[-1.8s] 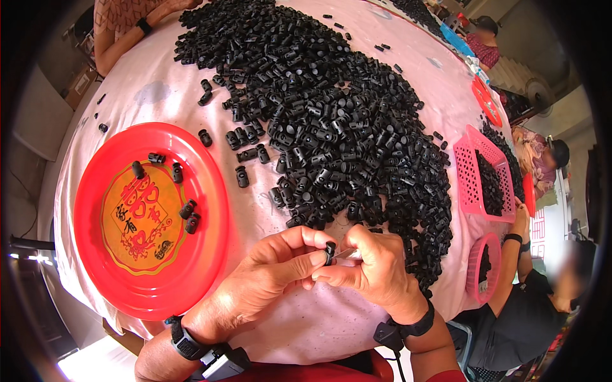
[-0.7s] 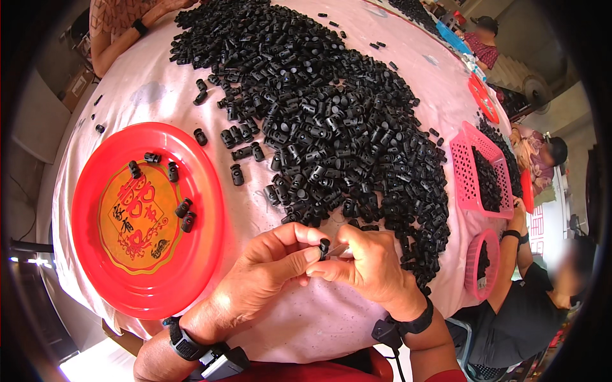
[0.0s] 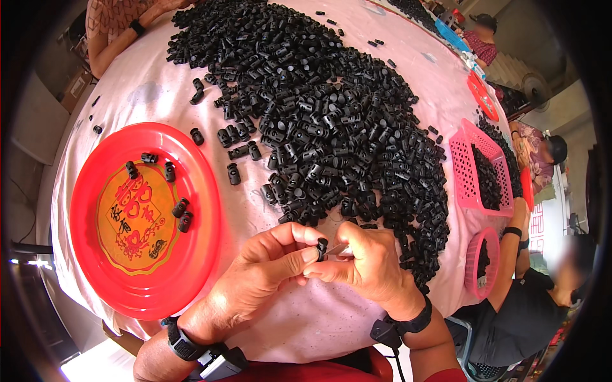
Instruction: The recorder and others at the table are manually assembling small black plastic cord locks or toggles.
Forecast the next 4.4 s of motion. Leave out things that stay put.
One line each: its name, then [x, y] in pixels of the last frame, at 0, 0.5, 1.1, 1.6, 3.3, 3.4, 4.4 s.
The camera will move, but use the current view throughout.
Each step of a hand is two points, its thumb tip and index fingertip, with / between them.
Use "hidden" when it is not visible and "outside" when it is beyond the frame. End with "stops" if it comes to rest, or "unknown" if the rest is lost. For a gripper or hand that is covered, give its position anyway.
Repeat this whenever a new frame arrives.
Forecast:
small metal trimming blade: [338, 249] [339, 251] [354, 256] [354, 265] [336, 250] [333, 256] [365, 257]
left hand: [315, 252]/[324, 242] [316, 250]/[325, 241] [307, 239]/[319, 236] [307, 242]/[322, 228] [315, 245]/[326, 235] [316, 245]/[326, 236] [308, 238]/[320, 234]
right hand: [304, 273]/[342, 251] [305, 272]/[340, 253] [324, 257]/[327, 234] [320, 260]/[332, 250] [304, 275]/[328, 250] [303, 276]/[326, 254] [326, 253]/[333, 238]

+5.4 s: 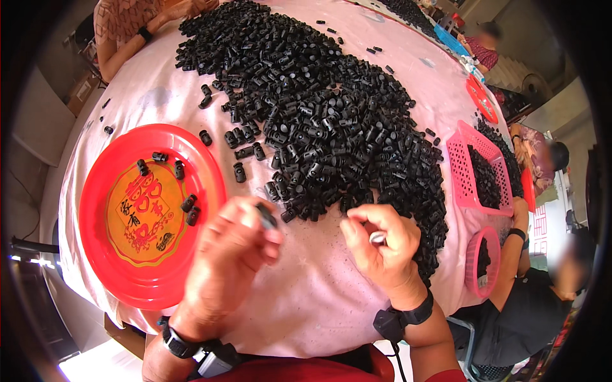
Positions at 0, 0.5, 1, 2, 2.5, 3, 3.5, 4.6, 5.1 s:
small metal trimming blade: [378, 238] [343, 235] [349, 220] [343, 237] [339, 236] [339, 237] [339, 239] [365, 240] [365, 241]
black plastic cord lock: [266, 215] [147, 196] stops
black plastic cord lock: hidden hidden [318, 226] [318, 230] [324, 234] [324, 235] [325, 234] [323, 241] [321, 241]
left hand: [250, 213]/[273, 212] [254, 212]/[271, 203] [312, 237]/[313, 223] [309, 225]/[321, 225] [315, 232]/[328, 226] [318, 231]/[332, 228] [317, 230]/[332, 228] [313, 231]/[325, 232] [311, 230]/[328, 236]
right hand: [341, 226]/[353, 220] [330, 233]/[333, 221] [332, 226]/[344, 219] [316, 256]/[338, 242] [310, 257]/[339, 238] [310, 258]/[340, 238] [310, 256]/[339, 237] [331, 244]/[324, 224] [331, 242]/[324, 228]

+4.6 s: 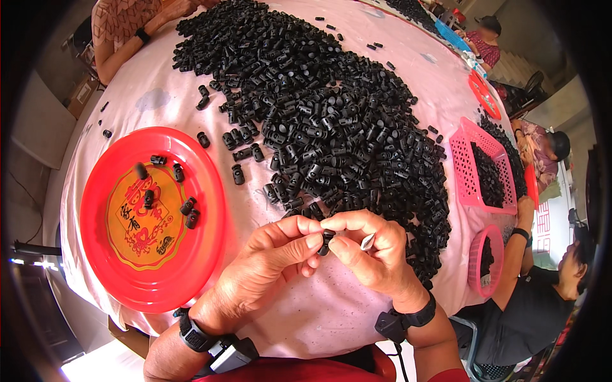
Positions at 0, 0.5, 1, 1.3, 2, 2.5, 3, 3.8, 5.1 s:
small metal trimming blade: [367, 242] [367, 243] [372, 240] [345, 244] [339, 249] [370, 243] [372, 247] [367, 248] [341, 241]
left hand: [316, 232]/[327, 233] [313, 231]/[330, 237] [314, 230]/[331, 233] [315, 230]/[332, 229] [320, 234]/[334, 234] [321, 236]/[335, 240] [319, 235]/[335, 241] [310, 225]/[328, 221] [319, 232]/[339, 223]
right hand: [333, 245]/[327, 225] [333, 243]/[326, 229] [334, 241]/[339, 230] [313, 268]/[341, 245] [311, 265]/[329, 237] [333, 241]/[331, 232] [337, 240]/[332, 234] [331, 242]/[341, 234] [310, 262]/[333, 235]

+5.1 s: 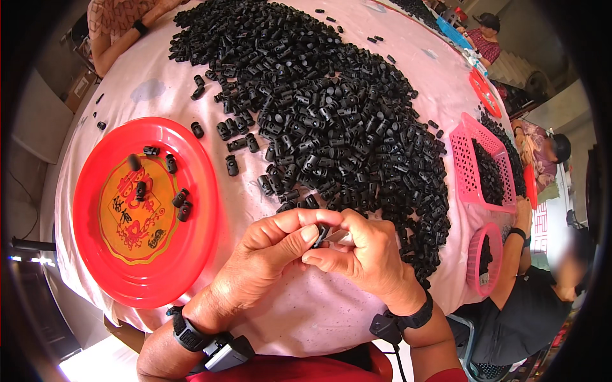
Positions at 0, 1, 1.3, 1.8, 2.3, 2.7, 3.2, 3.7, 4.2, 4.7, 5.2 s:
small metal trimming blade: [338, 236] [336, 239] [336, 236] [353, 241] [381, 300] [387, 330] [410, 363] [418, 370] [386, 363] [380, 355] [378, 348]
black plastic cord lock: [320, 234] [320, 234] [320, 235] [316, 236] [340, 291] [343, 330] [361, 370] [369, 362] [372, 375] [370, 370] [369, 362]
left hand: [315, 226]/[336, 217] [313, 224]/[330, 219] [315, 227]/[332, 221] [312, 228]/[326, 218] [333, 294]/[340, 271] [339, 328]/[351, 306] [358, 364]/[375, 342] [364, 363]/[384, 336] [367, 376]/[393, 354] [362, 373]/[387, 351] [362, 363]/[384, 342]
right hand: [305, 258]/[329, 229] [300, 259]/[331, 239] [302, 259]/[334, 239] [311, 261]/[333, 237] [339, 306]/[344, 284] [354, 336]/[353, 315] [371, 369]/[368, 352] [378, 381]/[397, 358] outside/[385, 354] [336, 379]/[380, 348] [334, 370]/[380, 344]

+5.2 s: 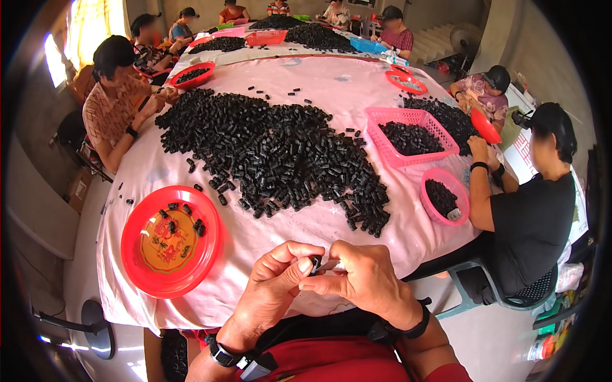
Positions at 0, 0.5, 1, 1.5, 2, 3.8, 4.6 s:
small metal trimming blade: [330, 265] [326, 266] [333, 265] [352, 260] [392, 223] [343, 181] [308, 206]
black plastic cord lock: [315, 265] [315, 263] [319, 263] [315, 268] [161, 222] hidden hidden
bunch of black cord locks: hidden hidden hidden [302, 196] [302, 196] [302, 196] [297, 214]
left hand: [306, 262]/[319, 249] [307, 261]/[321, 250] [309, 258]/[323, 249] [305, 260]/[316, 248] [154, 220]/[155, 215] [183, 191]/[192, 165] [302, 230]/[293, 200]
right hand: [302, 287]/[335, 266] [304, 286]/[332, 264] [308, 283]/[330, 265] [320, 268]/[319, 255] [359, 218]/[360, 222] [336, 189]/[346, 186] [310, 211]/[316, 208]

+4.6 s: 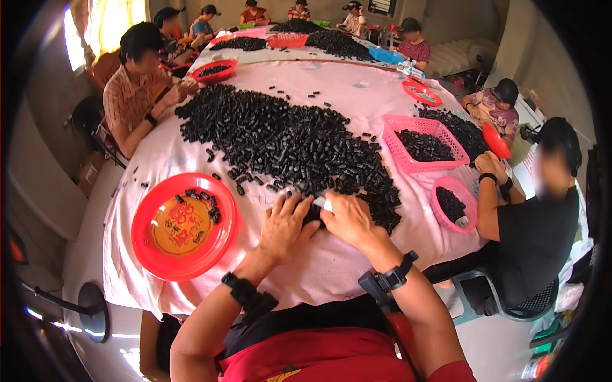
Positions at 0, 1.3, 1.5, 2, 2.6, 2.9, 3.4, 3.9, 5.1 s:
small metal trimming blade: [323, 203] [332, 244] [345, 253] [342, 251] [353, 253] [355, 256] [357, 256] [371, 245] [347, 254]
black plastic cord lock: hidden [307, 243] [325, 241] [326, 250] [325, 250] [325, 247] [328, 246] [335, 248] [327, 256]
left hand: [316, 226]/[308, 196] [304, 240]/[311, 238] [316, 232]/[334, 226] [316, 245]/[335, 239] [316, 241]/[332, 234] [314, 238]/[326, 233] [314, 237]/[323, 234] [317, 245]/[325, 243] [319, 250]/[333, 244]
right hand: [324, 208]/[331, 206] [312, 254]/[330, 244] [315, 267]/[336, 248] [317, 269]/[341, 250] [320, 267]/[343, 249] [328, 263]/[336, 242] [335, 261]/[334, 241] [344, 248]/[341, 241] [319, 275]/[346, 255]

